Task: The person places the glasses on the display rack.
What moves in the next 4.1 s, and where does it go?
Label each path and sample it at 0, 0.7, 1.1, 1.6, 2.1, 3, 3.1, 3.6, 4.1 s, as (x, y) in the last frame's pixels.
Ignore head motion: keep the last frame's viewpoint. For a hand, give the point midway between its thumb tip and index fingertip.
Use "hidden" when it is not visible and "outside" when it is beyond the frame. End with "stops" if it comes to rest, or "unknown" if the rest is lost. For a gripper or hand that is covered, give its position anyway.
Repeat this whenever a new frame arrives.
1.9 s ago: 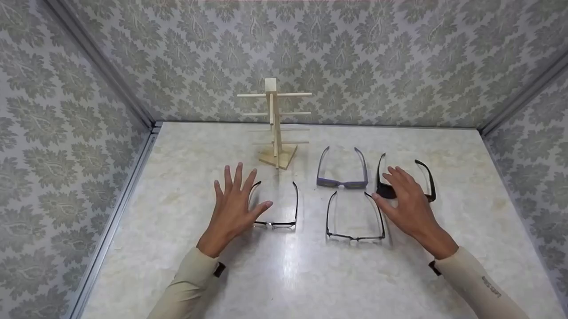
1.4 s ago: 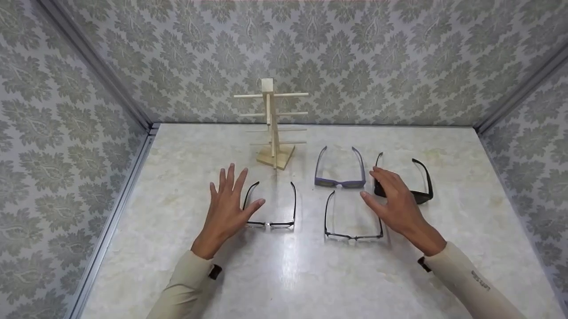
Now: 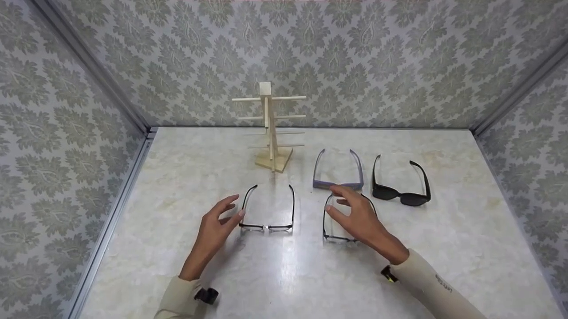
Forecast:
black half-rim eyeglasses: (266, 227) (266, 227) (266, 227) (266, 227) (267, 226) (266, 226) (266, 226) (267, 218) (273, 211)
left hand: (238, 201) (240, 210) (243, 209) (247, 212) (246, 213) (244, 213) (243, 213) (242, 206) (247, 198)
right hand: (321, 196) (301, 204) (295, 207) (290, 210) (286, 211) (283, 217) (283, 216) (285, 206) (292, 199)

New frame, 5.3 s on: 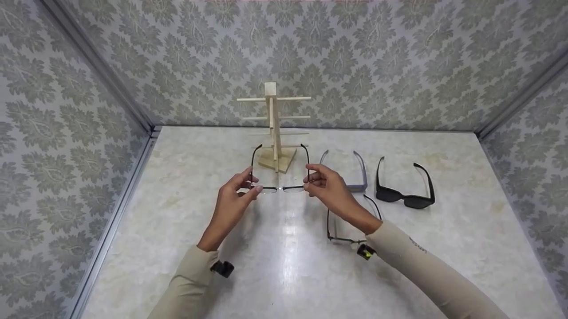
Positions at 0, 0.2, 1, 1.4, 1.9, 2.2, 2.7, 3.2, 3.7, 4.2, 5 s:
black half-rim eyeglasses: (280, 187) (280, 184) (278, 175) (278, 171) (277, 168) stops
left hand: (253, 174) (252, 171) (252, 165) (253, 160) (252, 156) (253, 157) (253, 157) (250, 156) (247, 168) (257, 180) (280, 194)
right hand: (300, 174) (300, 170) (296, 162) (296, 159) (294, 156) (294, 156) (295, 155) (295, 153) (306, 157) (323, 167) (351, 191)

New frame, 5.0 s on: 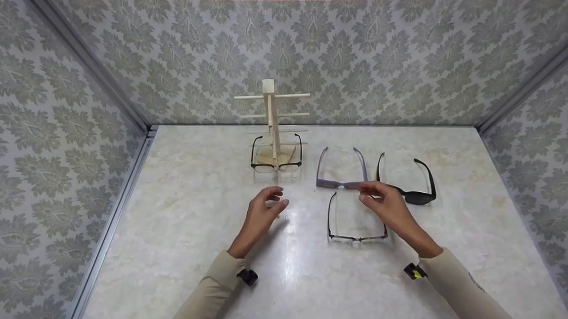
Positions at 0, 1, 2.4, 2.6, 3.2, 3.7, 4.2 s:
left hand: (280, 193) (300, 204) (320, 216) (323, 217) (326, 219) stops
right hand: (352, 189) (370, 202) (373, 215) (372, 217) (371, 221) stops

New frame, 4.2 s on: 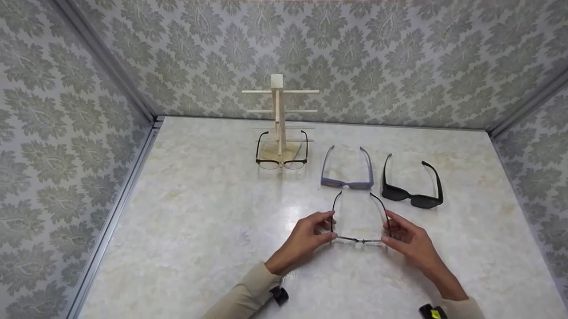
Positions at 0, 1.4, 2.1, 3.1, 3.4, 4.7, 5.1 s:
thin dark-framed eyeglasses: (359, 240) (346, 231) (337, 225) (322, 213) (317, 210) (299, 195) (297, 189)
left hand: (331, 221) (317, 213) (308, 207) (291, 196) (287, 194) (267, 181) (264, 175)
right hand: (378, 223) (367, 215) (357, 210) (343, 196) (339, 193) (321, 177) (319, 170)

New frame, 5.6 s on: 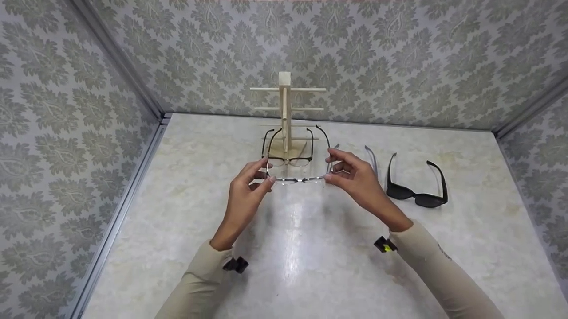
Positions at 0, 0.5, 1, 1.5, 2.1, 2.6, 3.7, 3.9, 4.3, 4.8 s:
thin dark-framed eyeglasses: (299, 180) (299, 173) (297, 166) (294, 162) (290, 154) (288, 151) (285, 145) stops
left hand: (267, 165) (268, 157) (265, 150) (263, 147) (259, 138) (258, 134) stops
right hand: (321, 162) (321, 156) (318, 149) (316, 146) (312, 139) (308, 135) (304, 131) stops

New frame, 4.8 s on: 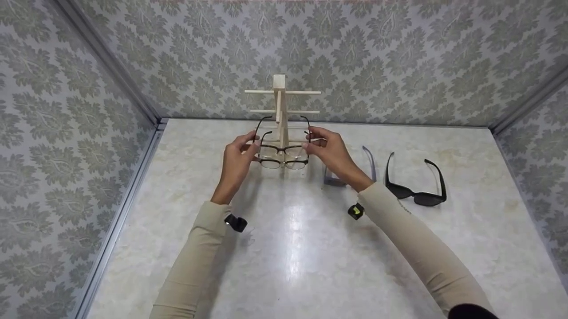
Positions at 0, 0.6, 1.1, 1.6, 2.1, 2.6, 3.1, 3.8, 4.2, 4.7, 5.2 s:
left hand: (253, 135) (253, 134) (243, 144) (252, 163) (268, 176) (290, 184) (308, 187) (334, 192) (351, 196) (370, 196) (386, 194)
right hand: (299, 134) (300, 134) (321, 138) (337, 149) (354, 162) (378, 174) (406, 185) (439, 194) (442, 195) (441, 199) (437, 197)

